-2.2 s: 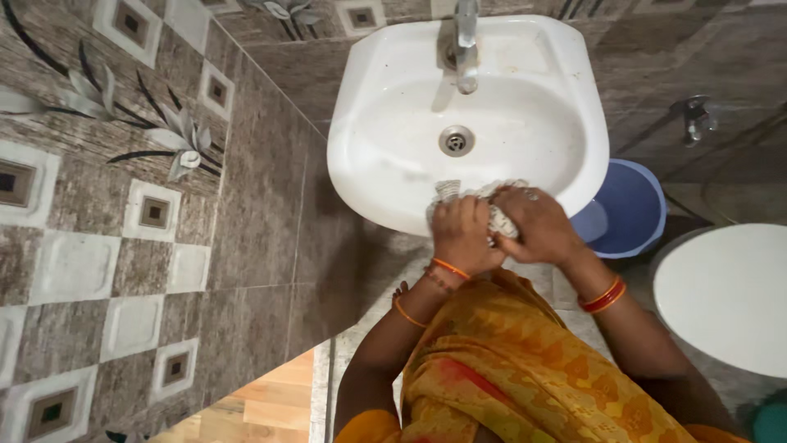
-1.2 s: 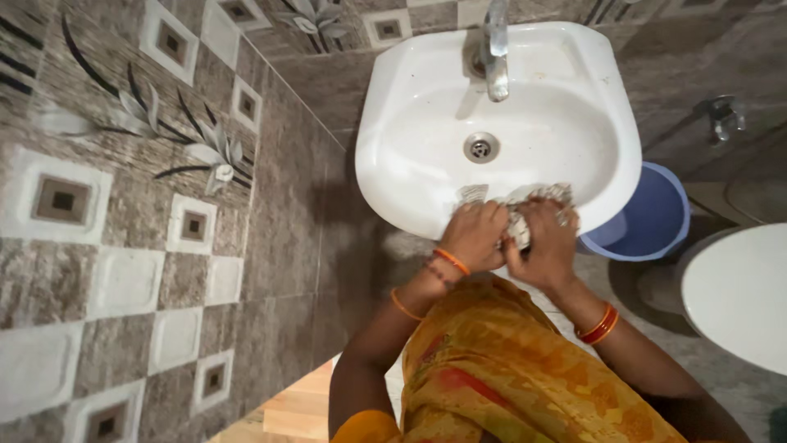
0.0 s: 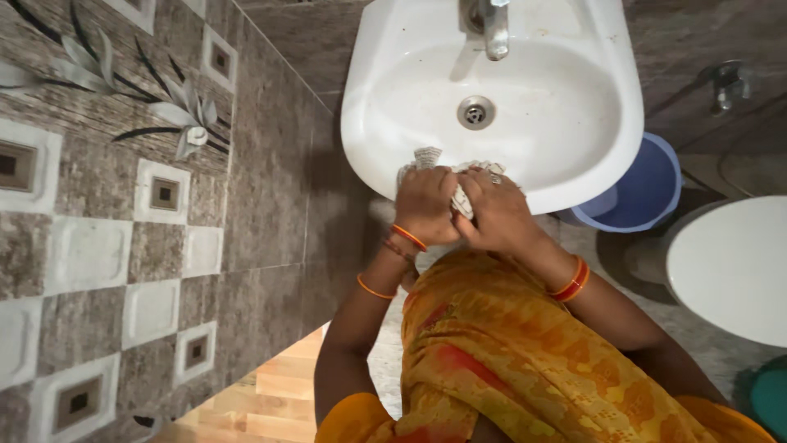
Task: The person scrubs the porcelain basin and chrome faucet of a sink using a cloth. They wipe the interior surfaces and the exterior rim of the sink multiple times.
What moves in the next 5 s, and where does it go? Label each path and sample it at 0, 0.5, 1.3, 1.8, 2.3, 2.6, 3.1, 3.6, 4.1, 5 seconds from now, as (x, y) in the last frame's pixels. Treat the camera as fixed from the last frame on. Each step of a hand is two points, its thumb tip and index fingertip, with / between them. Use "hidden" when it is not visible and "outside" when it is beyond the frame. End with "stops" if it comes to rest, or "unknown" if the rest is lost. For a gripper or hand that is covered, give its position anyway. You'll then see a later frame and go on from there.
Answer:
patterned white cloth: (460, 193) (607, 176) (490, 198) (404, 171) (451, 190) (527, 204) (608, 172) (532, 204) (412, 182) (521, 209)
left hand: (460, 213)/(455, 185) (597, 198)/(587, 167) (479, 218)/(481, 191) (398, 191)/(394, 167) (456, 208)/(443, 185) (526, 216)/(514, 190) (595, 195)/(586, 175) (514, 224)/(517, 204) (405, 209)/(406, 173) (518, 224)/(508, 199)
right hand: (459, 214)/(460, 177) (599, 197)/(593, 160) (479, 217)/(492, 180) (391, 187)/(409, 162) (453, 214)/(457, 174) (530, 224)/(525, 183) (601, 189)/(597, 159) (522, 224)/(532, 189) (397, 206)/(419, 169) (523, 229)/(521, 189)

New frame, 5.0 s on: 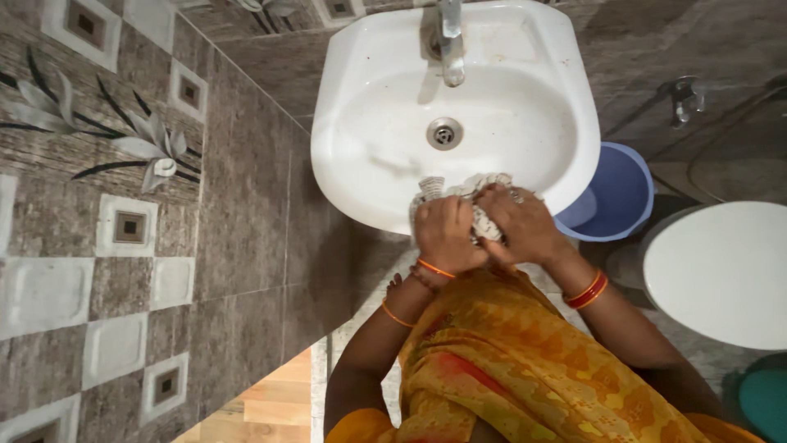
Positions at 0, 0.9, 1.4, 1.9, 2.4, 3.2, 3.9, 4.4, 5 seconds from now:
patterned white cloth: (482, 218) (498, 208) (385, 188) (392, 191) (491, 215) (540, 198) (381, 202) (394, 211) (501, 225)
left hand: (480, 233)/(468, 208) (487, 224)/(486, 202) (385, 214)/(376, 184) (390, 213)/(380, 190) (493, 231)/(477, 209) (528, 223)/(522, 197) (370, 226)/(375, 193) (397, 228)/(387, 193) (503, 234)/(486, 212)
right hand: (486, 237)/(482, 198) (490, 226)/(494, 191) (379, 204)/(389, 172) (389, 206)/(399, 175) (492, 237)/(488, 198) (533, 219)/(532, 185) (372, 233)/(386, 190) (393, 240)/(398, 194) (503, 245)/(500, 206)

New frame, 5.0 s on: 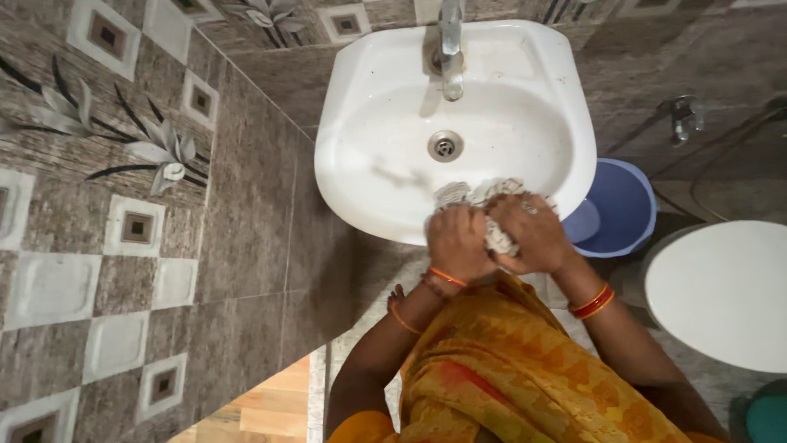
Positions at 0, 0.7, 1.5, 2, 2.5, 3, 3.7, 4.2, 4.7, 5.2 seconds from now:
patterned white cloth: (494, 228) (551, 198) (377, 202) (389, 209) (479, 224) (567, 194) (436, 217) (373, 199) (431, 218) (558, 196)
left hand: (496, 237)/(480, 215) (543, 222)/(536, 197) (368, 222)/(367, 196) (391, 229)/(383, 197) (479, 245)/(467, 218) (561, 223)/(549, 196) (426, 236)/(423, 215) (372, 224)/(363, 192) (433, 240)/(419, 214) (561, 221)/(542, 204)
right hand: (496, 248)/(493, 209) (538, 211)/(543, 184) (367, 223)/(383, 191) (385, 234)/(392, 195) (481, 247)/(480, 209) (556, 210)/(554, 180) (429, 235)/(439, 201) (368, 216)/(382, 198) (432, 245)/(436, 206) (557, 217)/(544, 187)

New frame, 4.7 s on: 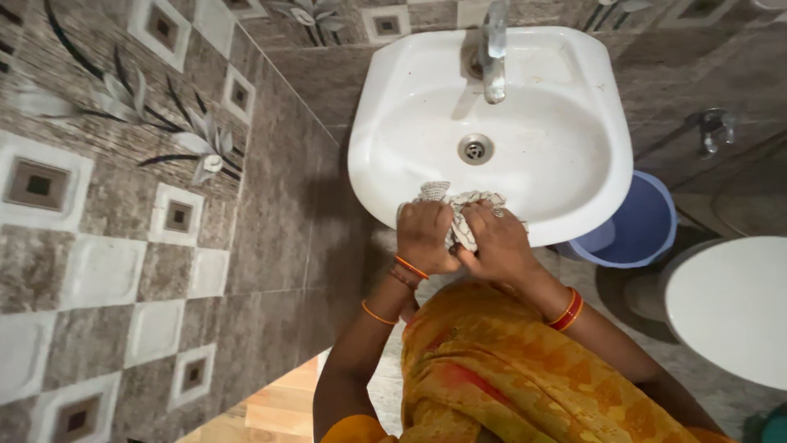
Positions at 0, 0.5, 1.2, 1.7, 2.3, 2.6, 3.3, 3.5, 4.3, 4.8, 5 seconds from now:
patterned white cloth: (460, 221) (590, 203) (534, 224) (405, 208) (417, 212) (459, 229) (593, 207) (578, 213) (407, 196) (428, 203) (469, 221)
left hand: (462, 244)/(449, 217) (592, 228)/(572, 210) (525, 249)/(519, 218) (403, 235)/(400, 197) (417, 234)/(410, 200) (467, 243)/(450, 210) (584, 237)/(576, 183) (567, 238)/(562, 200) (409, 226)/(408, 180) (439, 231)/(424, 193) (479, 241)/(463, 214)
right hand: (460, 249)/(465, 210) (589, 223)/(576, 193) (529, 245)/(537, 212) (404, 230)/(414, 192) (417, 238)/(424, 196) (462, 257)/(464, 211) (584, 227)/(584, 190) (569, 236)/(570, 203) (401, 213)/(415, 185) (425, 218)/(430, 193) (469, 242)/(468, 205)

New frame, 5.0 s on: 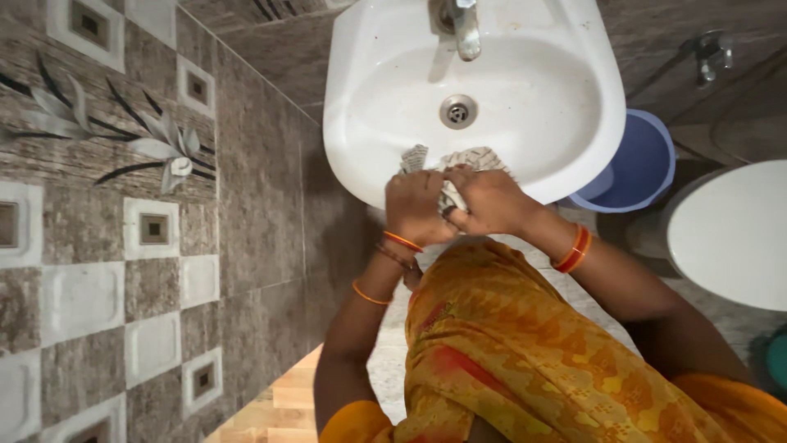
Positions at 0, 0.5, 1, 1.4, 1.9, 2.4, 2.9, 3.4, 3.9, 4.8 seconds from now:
patterned white cloth: (450, 188) (587, 158) (568, 172) (471, 191) (395, 190) (434, 200) (555, 186) (577, 167) (437, 193) (485, 202)
left hand: (462, 208)/(443, 182) (589, 188)/(567, 163) (556, 205)/(550, 175) (460, 221)/(461, 188) (391, 215)/(389, 177) (439, 219)/(425, 181) (552, 215)/(538, 185) (572, 200)/(561, 170) (428, 226)/(426, 187) (486, 227)/(472, 194)
right hand: (451, 210)/(448, 172) (585, 175)/(568, 145) (565, 198)/(559, 158) (472, 225)/(473, 180) (393, 220)/(401, 174) (441, 230)/(436, 181) (557, 210)/(548, 171) (575, 192)/(566, 157) (433, 229)/(439, 182) (481, 231)/(481, 186)

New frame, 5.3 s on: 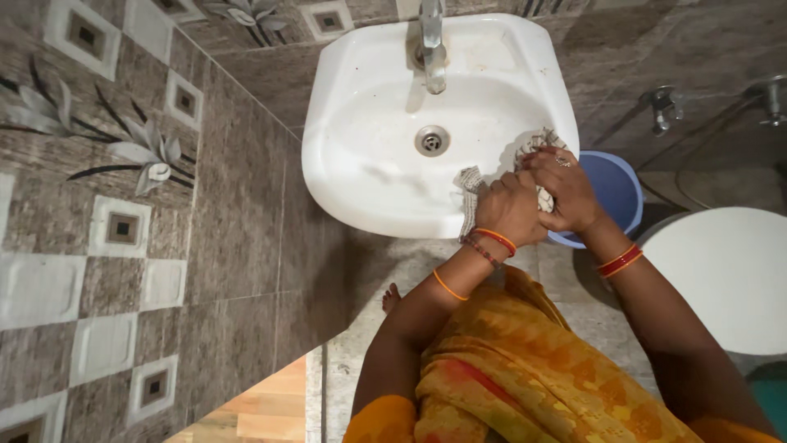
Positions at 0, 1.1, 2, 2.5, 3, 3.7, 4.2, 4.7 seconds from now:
patterned white cloth: (539, 188) (362, 204) (468, 218) (546, 181) (493, 208) (368, 205) (412, 215) (532, 204)
left hand: (539, 214)/(523, 184) (358, 225)/(356, 192) (470, 234)/(454, 208) (540, 206)/(531, 186) (479, 230)/(479, 204) (364, 227)/(358, 196) (418, 238)/(403, 200) (532, 230)/(513, 204)
right hand: (532, 209)/(525, 174) (349, 222)/(370, 188) (468, 240)/(465, 197) (538, 200)/(532, 170) (483, 227)/(489, 193) (363, 228)/(374, 195) (416, 244)/(417, 200) (535, 224)/(520, 188)

